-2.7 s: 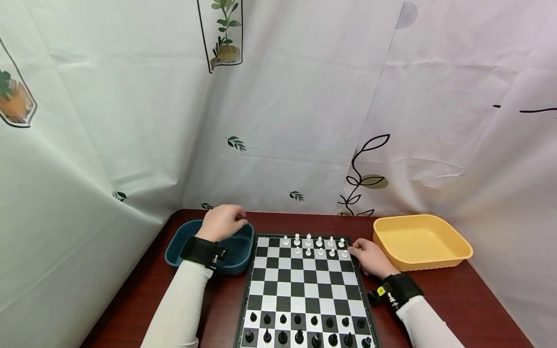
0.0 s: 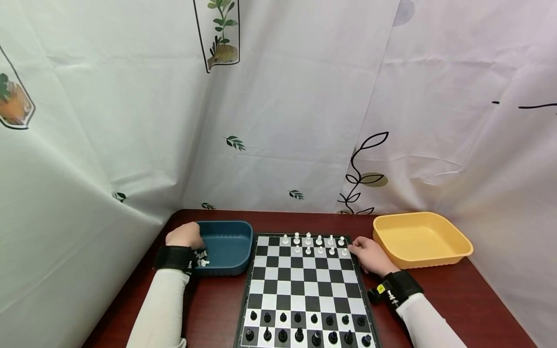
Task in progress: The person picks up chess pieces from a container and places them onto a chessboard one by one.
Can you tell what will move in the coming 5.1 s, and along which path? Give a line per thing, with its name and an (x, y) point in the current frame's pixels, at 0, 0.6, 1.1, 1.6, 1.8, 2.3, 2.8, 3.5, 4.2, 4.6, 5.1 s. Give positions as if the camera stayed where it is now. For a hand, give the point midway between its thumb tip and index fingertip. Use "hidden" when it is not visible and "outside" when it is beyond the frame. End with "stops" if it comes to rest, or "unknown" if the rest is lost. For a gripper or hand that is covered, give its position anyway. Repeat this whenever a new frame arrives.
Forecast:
white chess rook: hidden hidden hidden hidden hidden hidden (226, 223) (239, 219) (258, 227) (263, 231) (267, 236)
left hand: (200, 247) (197, 249) (200, 243) (212, 234) (215, 230) (224, 227) (227, 226) (241, 221) (259, 229) (262, 233) (265, 237)

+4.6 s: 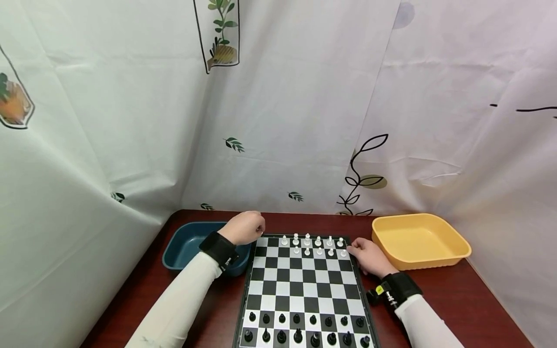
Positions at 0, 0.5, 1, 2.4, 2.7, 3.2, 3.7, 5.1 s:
left hand: (261, 234) (264, 238) (265, 241) (244, 218) (229, 221) (210, 231) (208, 245) (202, 257)

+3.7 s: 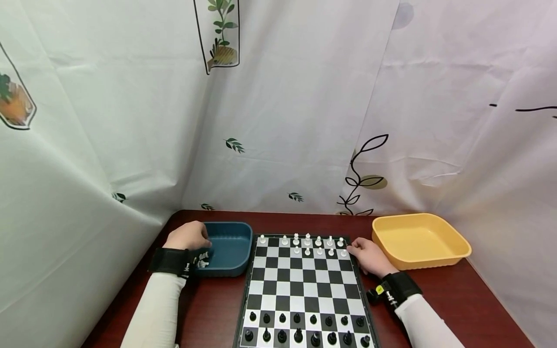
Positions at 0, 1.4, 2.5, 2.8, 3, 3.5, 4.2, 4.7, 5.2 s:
white chess knight: hidden hidden hidden hidden hidden (209, 243) (219, 230) (230, 228) (249, 229)
left hand: (208, 245) (203, 257) (200, 255) (199, 253) (198, 252) (205, 247) (217, 233) (229, 231) (249, 232)

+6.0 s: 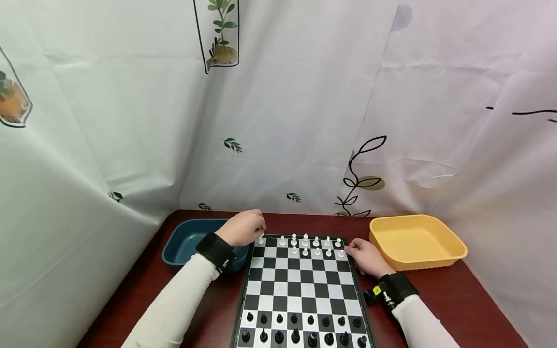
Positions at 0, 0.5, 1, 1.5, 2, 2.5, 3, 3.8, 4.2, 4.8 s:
white chess knight: (262, 232) (266, 233) (271, 236) hidden hidden hidden (272, 240) stops
left hand: (264, 234) (270, 235) (274, 238) (276, 241) (277, 241) (276, 241) (268, 231) (220, 227) (216, 237) (213, 248)

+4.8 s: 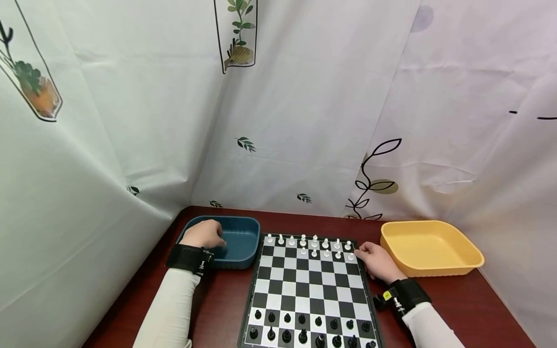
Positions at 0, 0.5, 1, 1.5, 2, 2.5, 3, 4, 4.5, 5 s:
left hand: (223, 245) (220, 250) (219, 255) (217, 254) (213, 254) (204, 255) (204, 254) (204, 248) (204, 243) (206, 236)

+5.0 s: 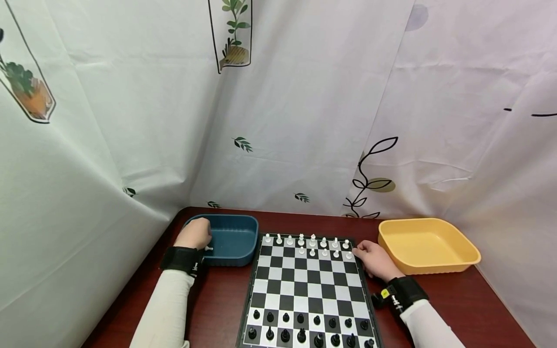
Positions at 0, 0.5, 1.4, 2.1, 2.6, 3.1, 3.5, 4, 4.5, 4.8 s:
white chess pawn: hidden (219, 227) (248, 223) (272, 234) (287, 244) (288, 246) (289, 248) stops
left hand: (203, 237) (220, 229) (249, 226) (274, 236) (289, 246) (292, 253) (293, 253) (277, 237) (236, 228) (220, 227)

